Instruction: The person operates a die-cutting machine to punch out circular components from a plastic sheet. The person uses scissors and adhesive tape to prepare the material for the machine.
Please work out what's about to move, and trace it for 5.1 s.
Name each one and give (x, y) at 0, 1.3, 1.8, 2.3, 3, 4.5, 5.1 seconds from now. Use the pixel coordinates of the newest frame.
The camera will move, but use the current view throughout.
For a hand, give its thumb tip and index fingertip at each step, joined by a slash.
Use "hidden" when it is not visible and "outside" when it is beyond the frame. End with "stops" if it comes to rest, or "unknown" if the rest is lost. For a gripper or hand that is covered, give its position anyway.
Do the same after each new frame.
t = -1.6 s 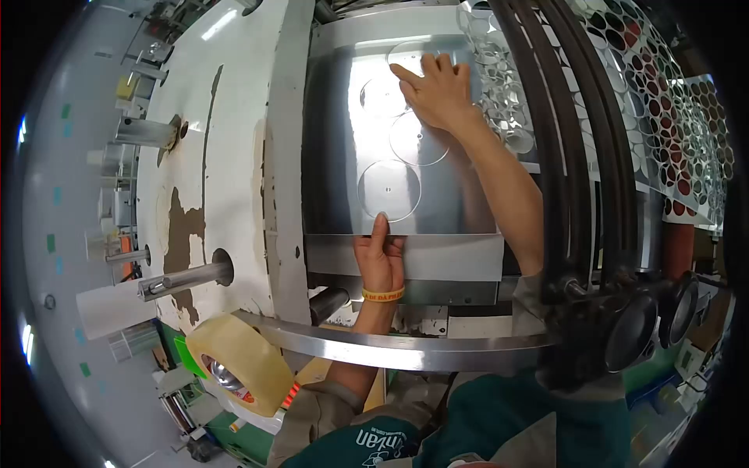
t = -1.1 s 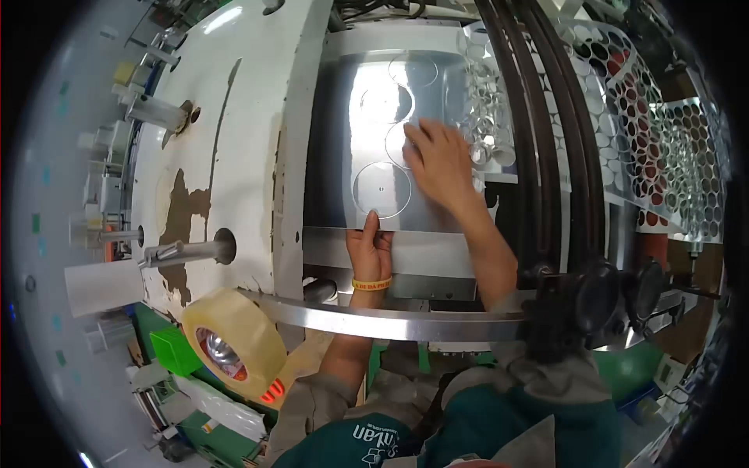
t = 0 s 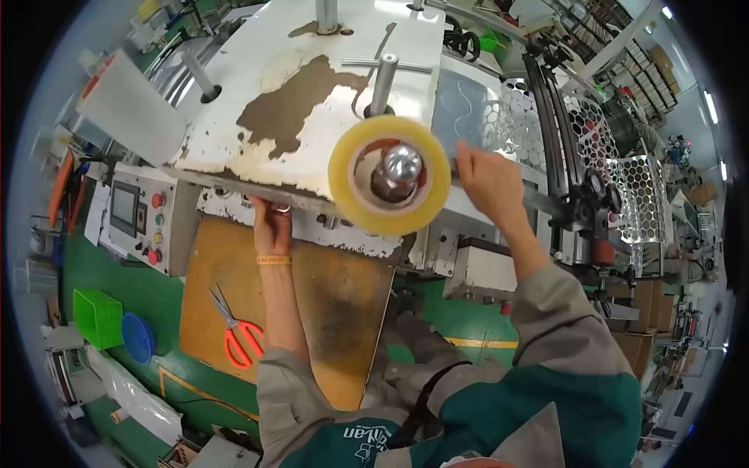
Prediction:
steel die plate with handle: (279, 204) (267, 254) (265, 274) (246, 280) (223, 285) (254, 271) (254, 271)
left hand: (249, 198)/(261, 184) (220, 325)/(228, 343) (219, 369)/(229, 368) (216, 365)/(225, 362) (219, 366)/(221, 355) (186, 306)/(190, 298) (223, 219)/(236, 213)
right hand: (460, 148)/(468, 170) (467, 151)/(477, 157) (385, 401)/(388, 396) (330, 403)/(330, 400) (335, 389)/(339, 385) (395, 406)/(391, 406) (274, 370)/(275, 368)

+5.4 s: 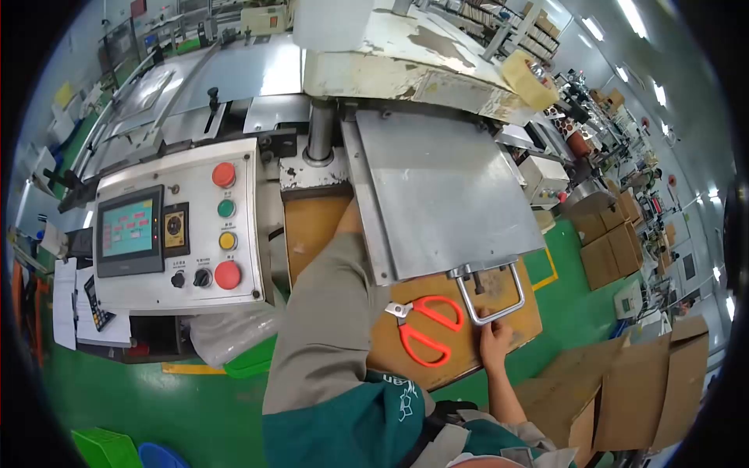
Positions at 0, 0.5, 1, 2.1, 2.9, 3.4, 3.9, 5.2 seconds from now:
silver plastic sheet with circular cuts: (528, 119) (528, 119) (528, 119) (528, 119) (528, 119) hidden hidden (490, 99)
left hand: (361, 161)/(373, 151) (368, 148)/(378, 141) (352, 172)/(362, 165) (539, 270)/(531, 265) (540, 162)/(535, 154) unknown
right hand: (485, 313)/(478, 318) (480, 318)/(478, 312) (483, 314)/(482, 316) (574, 234)/(565, 230) (519, 136)/(515, 139) unknown

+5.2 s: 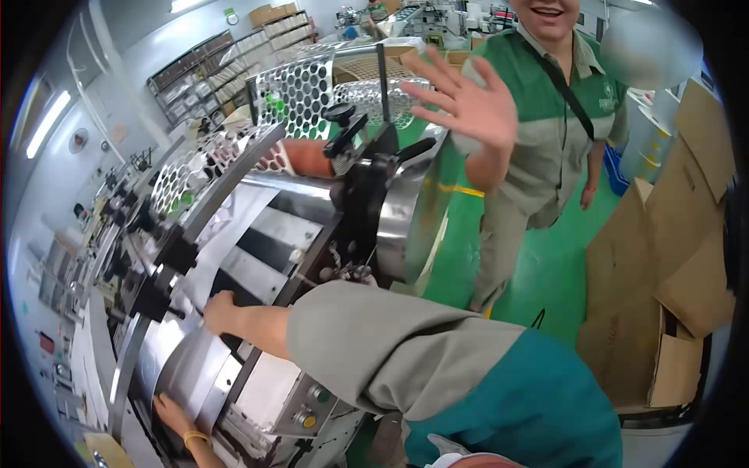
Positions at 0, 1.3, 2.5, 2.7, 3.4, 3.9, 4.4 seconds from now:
silver plastic sheet with circular cuts: (164, 357) (166, 345) (168, 350) (166, 348) (166, 345) (162, 342) (165, 336)
right hand: (214, 325)/(214, 315) (243, 343)/(256, 338) (244, 343)/(258, 339) (244, 343)/(258, 339) (243, 343)/(257, 340) (243, 348)/(254, 343) (247, 349)/(260, 342)

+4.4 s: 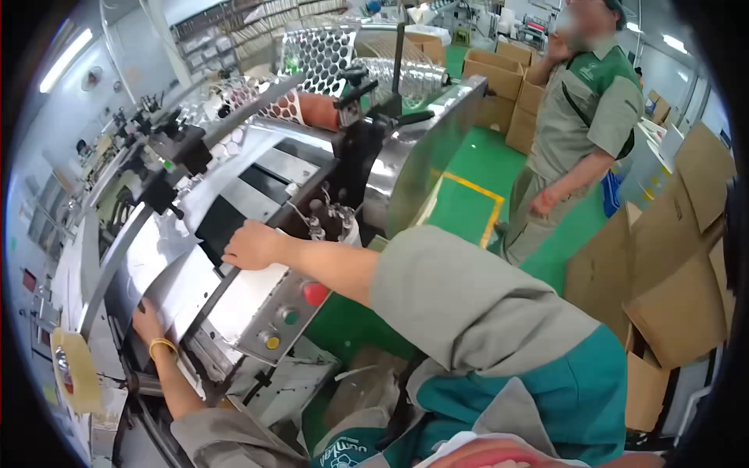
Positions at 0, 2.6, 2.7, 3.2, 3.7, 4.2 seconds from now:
silver plastic sheet with circular cuts: (152, 252) hidden hidden hidden (131, 292) (130, 304)

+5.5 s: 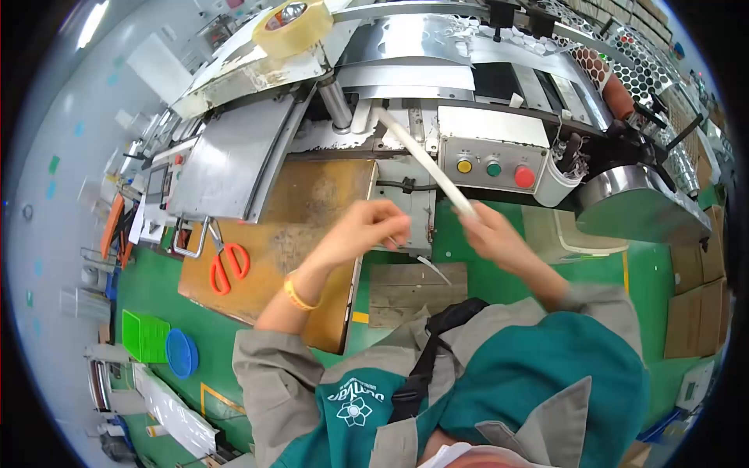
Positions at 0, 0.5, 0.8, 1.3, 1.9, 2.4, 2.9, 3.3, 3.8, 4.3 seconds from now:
steel die plate with handle: (232, 161) (232, 161) (232, 161) (232, 161) (232, 161) (232, 161) (232, 161) (232, 161) (230, 159) (249, 131)
long white strip: (426, 161) (490, 123) (459, 76) hidden hidden hidden (482, 166) (423, 146) (415, 139) (415, 139)
silver plastic sheet with circular cuts: (404, 41) (411, 39) (417, 49) hidden hidden (400, 37) (392, 47) stops
left hand: (407, 219)/(406, 224) (401, 67)/(394, 70) (394, 53)/(383, 48) (393, 42)/(385, 41) (391, 41)/(380, 44) (384, 48)/(383, 61) (385, 106)/(392, 99) (260, 333)/(262, 314) (177, 230)/(176, 210) (202, 173)/(192, 152)
right hand: (465, 219)/(461, 222) (563, 160)/(558, 150) (499, 104)/(490, 90) (404, 70)/(402, 61) (393, 67)/(392, 59) (433, 74)/(431, 67) (535, 259)/(529, 229) (434, 204)/(436, 185) (208, 242)/(196, 226) (219, 177)/(204, 156)

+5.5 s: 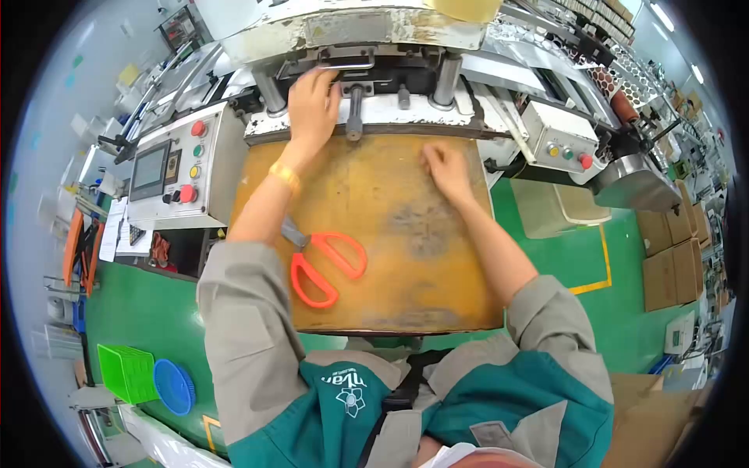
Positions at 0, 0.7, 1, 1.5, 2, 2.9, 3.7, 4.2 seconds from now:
metal locking screw handle: (355, 115) (355, 107) (340, 101) (340, 110) (347, 111) (349, 108) (342, 111) (352, 111)
left hand: (341, 87)/(336, 76) (294, 131)/(305, 133) (295, 129)/(304, 130) (288, 129)/(298, 130) (282, 130)/(291, 130) (282, 131)/(292, 133) (281, 132)/(291, 132) (282, 125)/(290, 124)
right hand: (422, 147)/(420, 156) (346, 128)/(355, 140) (351, 109)/(352, 120) (343, 112)/(342, 125) (347, 117)/(345, 128) (350, 131)/(355, 134) (337, 119)/(340, 128) (342, 123)/(345, 132)

